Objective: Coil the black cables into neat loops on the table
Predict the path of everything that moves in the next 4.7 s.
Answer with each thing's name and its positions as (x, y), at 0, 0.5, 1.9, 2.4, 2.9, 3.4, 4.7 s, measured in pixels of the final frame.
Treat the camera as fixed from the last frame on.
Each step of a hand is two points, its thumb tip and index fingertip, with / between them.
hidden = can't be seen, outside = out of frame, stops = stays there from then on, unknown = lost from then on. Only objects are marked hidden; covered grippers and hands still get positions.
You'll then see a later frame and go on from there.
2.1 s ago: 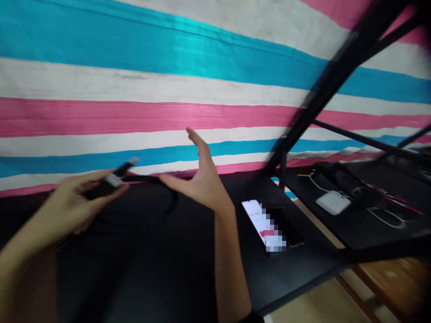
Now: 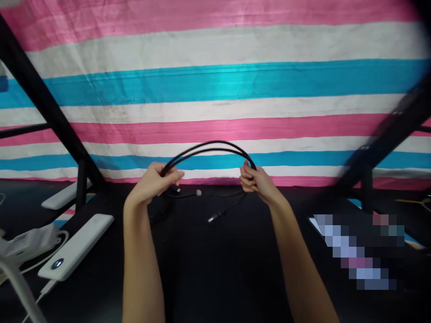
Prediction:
black HDMI cable: (209, 166) (223, 162) (222, 193) (222, 192) (237, 178) (253, 164) (243, 157)
left hand: (184, 167)/(174, 179) (171, 150)/(174, 159) (224, 188)/(227, 171) (204, 176)/(203, 152) (218, 164)/(216, 160) (213, 183)/(224, 173) (236, 175)/(204, 133)
right hand: (239, 163)/(249, 178) (279, 152)/(292, 172) (222, 197)/(220, 179) (236, 196)/(249, 201) (269, 151)/(281, 173) (295, 136)/(293, 158) (264, 150)/(264, 146)

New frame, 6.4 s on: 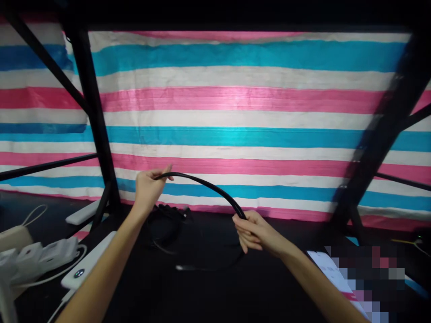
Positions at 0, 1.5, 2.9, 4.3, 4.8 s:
black HDMI cable: (209, 193) (230, 192) (224, 246) (231, 204) (208, 245)
left hand: (173, 166)/(172, 180) (193, 214)/(194, 229) (210, 227)/(210, 234) (216, 225)/(205, 202) (195, 236)/(200, 238)
right hand: (233, 218)/(255, 241) (266, 173)/(299, 202) (212, 242)/(209, 243) (265, 187)/(278, 211) (234, 240)/(239, 191)

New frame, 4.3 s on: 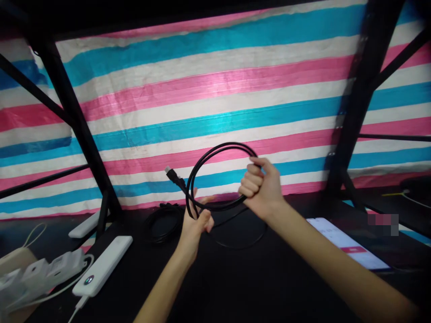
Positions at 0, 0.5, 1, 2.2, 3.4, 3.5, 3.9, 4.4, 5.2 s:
black HDMI cable: (221, 181) (209, 226) (213, 223) (209, 229) (219, 229) (221, 225) (220, 233) (210, 236) (220, 242)
left hand: (209, 201)/(199, 187) (195, 221)/(200, 222) (200, 208)/(203, 206) (217, 246)/(224, 234) (198, 236)/(191, 236) (205, 238)/(197, 241) (190, 232)/(191, 218) (198, 216)/(211, 212) (200, 222)/(211, 214)
right hand: (249, 158)/(265, 177) (228, 212)/(226, 167) (219, 207)/(213, 208) (222, 206)/(218, 205) (244, 208)/(236, 206) (247, 205)/(237, 200) (239, 219)/(229, 215) (223, 200)/(227, 219) (218, 232)/(212, 212)

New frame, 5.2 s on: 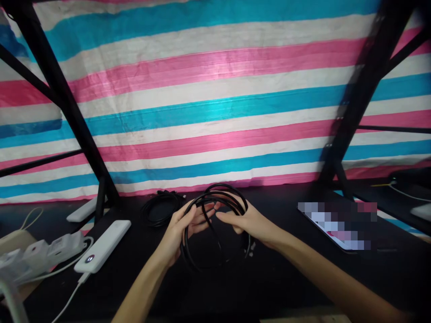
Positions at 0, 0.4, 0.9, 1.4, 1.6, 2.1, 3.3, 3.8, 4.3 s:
black HDMI cable: (217, 224) (220, 236) (213, 229) (205, 220) (202, 215) (206, 211) (257, 153) (198, 144) (177, 193)
left hand: (198, 205)/(209, 199) (206, 212)/(208, 200) (193, 206)/(199, 203) (178, 212)/(168, 229) (169, 210)/(155, 232) (157, 208)/(151, 215) (154, 198)/(154, 197) (214, 172)/(189, 143) (189, 158)/(192, 146)
right hand: (215, 214)/(209, 197) (224, 231)/(207, 219) (223, 224)/(218, 216) (230, 199)/(224, 206) (234, 198)/(229, 201) (257, 178)/(260, 187) (266, 79)/(261, 80) (181, 102)/(167, 105) (194, 170)/(183, 147)

